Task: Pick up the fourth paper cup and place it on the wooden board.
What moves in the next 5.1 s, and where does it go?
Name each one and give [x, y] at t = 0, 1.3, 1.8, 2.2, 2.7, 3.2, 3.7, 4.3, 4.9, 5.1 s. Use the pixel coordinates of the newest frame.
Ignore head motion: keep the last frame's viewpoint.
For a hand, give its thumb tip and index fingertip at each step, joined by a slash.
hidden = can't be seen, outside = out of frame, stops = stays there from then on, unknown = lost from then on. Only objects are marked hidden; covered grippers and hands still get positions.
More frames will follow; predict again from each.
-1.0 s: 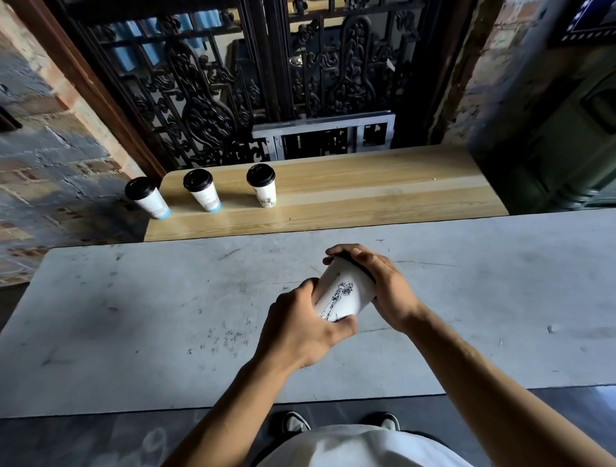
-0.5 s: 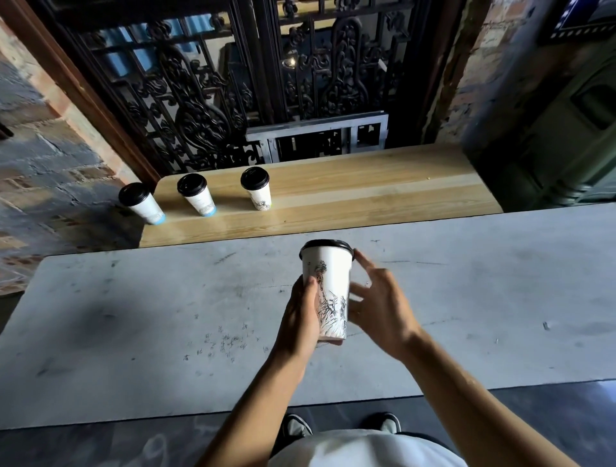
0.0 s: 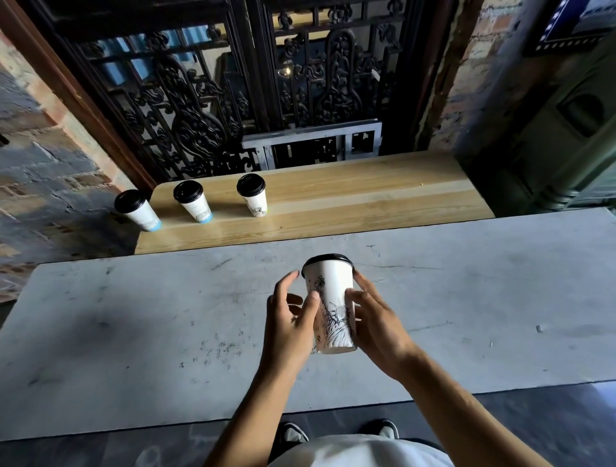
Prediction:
white printed paper cup with black lid: [331, 302] [326, 287] [326, 284] [328, 280] [324, 278] [324, 274] [323, 273] [323, 271] [325, 270] [327, 267]
left hand: [315, 292]/[306, 275] [296, 295]/[308, 281] [311, 287]/[306, 280] [305, 290]/[309, 275] [300, 290]/[312, 280] [307, 293]/[304, 278] [298, 304]/[308, 281] [317, 289]/[307, 280] [302, 284]/[306, 278] [313, 288]/[310, 280]
right hand: [345, 296]/[342, 271] [352, 285]/[336, 276] [350, 284]/[344, 272] [348, 280]/[333, 279] [352, 287]/[338, 271] [349, 289]/[342, 272] [346, 285]/[336, 276] stops

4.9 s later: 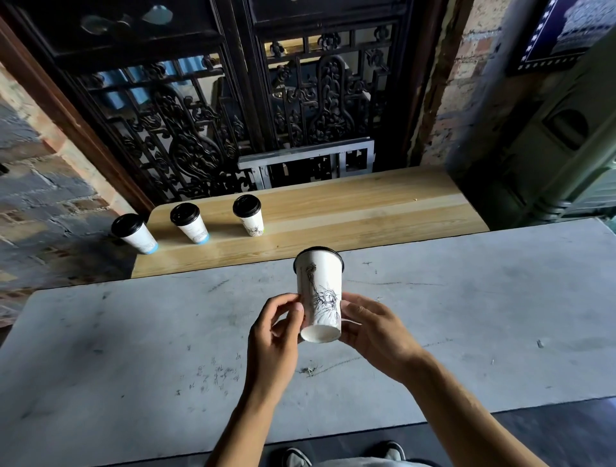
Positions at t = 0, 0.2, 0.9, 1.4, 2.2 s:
white printed paper cup with black lid: [320, 294] [321, 290] [333, 290] [311, 267] [306, 205]
left hand: [297, 308]/[301, 302] [308, 312]/[305, 305] [327, 317]/[320, 294] [313, 297]/[301, 278] [305, 226]/[296, 208]
right hand: [341, 305]/[327, 295] [341, 305]/[330, 291] [344, 308]/[341, 288] [318, 291]/[321, 268] [305, 224]/[310, 207]

